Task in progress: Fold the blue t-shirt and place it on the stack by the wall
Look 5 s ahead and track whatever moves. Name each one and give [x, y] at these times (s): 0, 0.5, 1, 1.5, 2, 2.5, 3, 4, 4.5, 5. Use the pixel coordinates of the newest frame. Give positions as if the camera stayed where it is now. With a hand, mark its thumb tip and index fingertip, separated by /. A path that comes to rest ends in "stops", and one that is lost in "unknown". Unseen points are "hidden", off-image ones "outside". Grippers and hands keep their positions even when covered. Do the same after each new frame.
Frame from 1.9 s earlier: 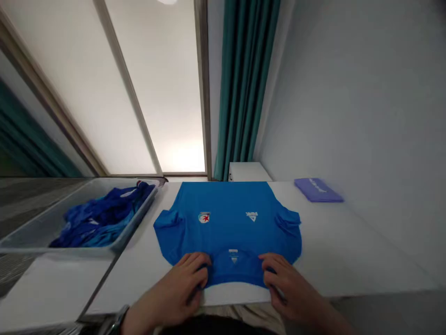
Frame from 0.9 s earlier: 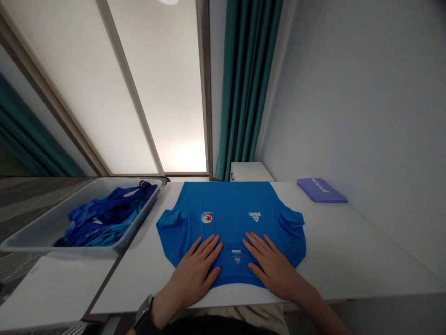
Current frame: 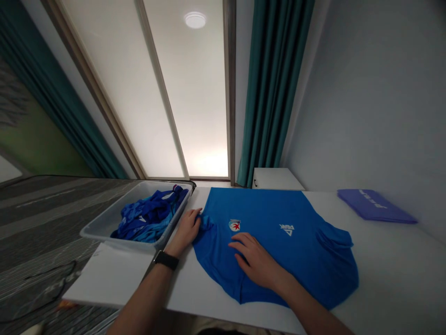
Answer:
left hand: [199, 217]/[204, 209] [197, 218]/[200, 217] [196, 214]/[199, 210] [192, 211]/[193, 206] [200, 211]/[201, 208] [199, 212]/[201, 209] [194, 223]/[201, 217] [210, 234]/[222, 222] [206, 208]/[213, 203] [210, 210]/[211, 212]
right hand: [238, 254]/[227, 247] [236, 260]/[226, 249] [212, 219]/[206, 221] [203, 217]/[198, 219] [207, 204]/[204, 206] [201, 219]/[202, 212] [215, 205]/[214, 207] [222, 215]/[218, 214] [233, 217]/[228, 211] [238, 225]/[232, 215]

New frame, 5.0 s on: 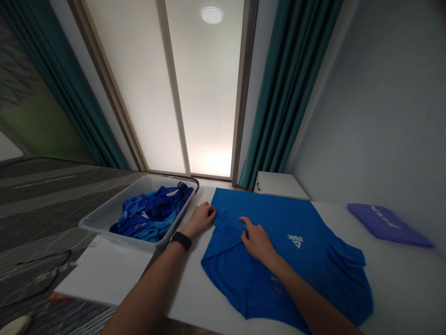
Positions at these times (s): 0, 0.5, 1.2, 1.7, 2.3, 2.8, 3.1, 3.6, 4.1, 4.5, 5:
right hand: [244, 231]/[238, 220] [247, 230]/[241, 221] [213, 260]/[211, 256] [207, 269]/[208, 273] [246, 228]/[248, 232] [250, 227]/[249, 227] [250, 231]/[246, 227] [238, 217]/[233, 216] [221, 205]/[223, 206] [220, 204]/[220, 205] [220, 208]/[219, 208]

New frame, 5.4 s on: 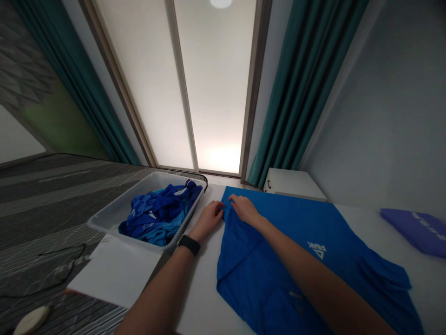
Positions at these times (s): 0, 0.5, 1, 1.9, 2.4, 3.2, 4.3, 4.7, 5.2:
left hand: [221, 212]/[225, 209] [220, 211]/[225, 211] [219, 211]/[225, 210] [236, 227]/[233, 210] [227, 260]/[226, 242] [211, 284]/[215, 287] [217, 278]/[219, 278] [216, 281]/[218, 277] [214, 284]/[216, 289]
right hand: [233, 203]/[229, 202] [235, 210]/[232, 203] [244, 210]/[242, 203] [264, 225]/[258, 224] [264, 225]/[258, 224] [263, 226]/[258, 225] [259, 231]/[260, 234] [263, 227]/[256, 220] [265, 233]/[256, 226]

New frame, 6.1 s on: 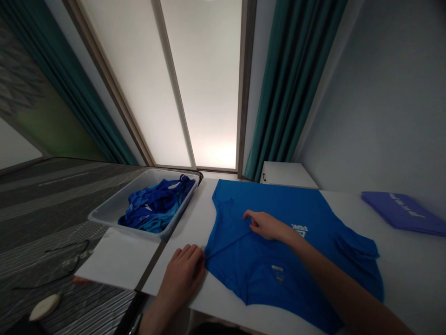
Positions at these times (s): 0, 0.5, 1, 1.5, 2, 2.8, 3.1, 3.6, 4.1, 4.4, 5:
left hand: [199, 261]/[203, 266] [215, 234]/[221, 219] [234, 234]/[230, 215] [214, 196]/[219, 194] [216, 202]/[221, 198] [217, 202]/[220, 202] stops
right hand: [251, 226]/[244, 221] [250, 218]/[244, 217] [241, 224]/[233, 214] [241, 224]/[234, 214] [241, 221]/[233, 212] [228, 199]/[230, 201] [230, 197]/[228, 197] [232, 198]/[229, 197] [228, 203]/[228, 200] [228, 199]/[226, 200] [228, 198]/[228, 198]

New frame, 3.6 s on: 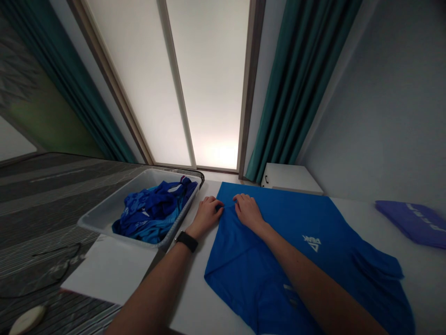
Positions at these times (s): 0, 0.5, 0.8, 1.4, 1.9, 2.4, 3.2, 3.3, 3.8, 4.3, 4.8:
left hand: [222, 209]/[223, 207] [220, 208]/[223, 207] [220, 207]/[223, 208] [221, 206]/[224, 208] [219, 205]/[223, 201] [234, 230]/[227, 210] unknown
right hand: [237, 203]/[233, 202] [233, 208]/[232, 205] [233, 205]/[230, 205] [233, 203]/[232, 203] [235, 205]/[231, 204] [236, 206]/[234, 202] [236, 210]/[229, 200] [233, 217]/[227, 205] [230, 223]/[229, 206] [224, 232]/[221, 214] [222, 237]/[219, 216]

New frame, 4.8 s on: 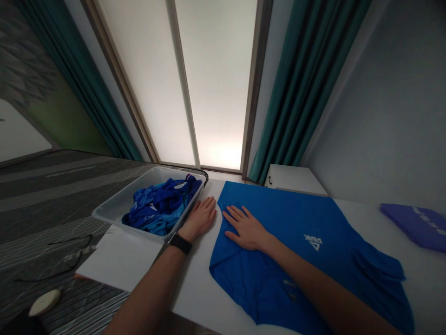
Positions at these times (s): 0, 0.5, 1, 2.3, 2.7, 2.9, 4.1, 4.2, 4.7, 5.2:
left hand: [214, 210]/[217, 201] [225, 215]/[228, 203] [222, 213]/[223, 203] [234, 253]/[235, 227] [206, 269]/[218, 251] [205, 265]/[215, 258] [202, 280]/[221, 266] stops
right hand: [224, 233]/[222, 213] [232, 225]/[231, 208] [231, 227]/[232, 208] [237, 222]/[236, 206] [237, 222]/[236, 207] [236, 221]/[236, 206] [215, 254]/[215, 228] [216, 250]/[215, 227] [213, 226]/[216, 208] [213, 227]/[216, 209]

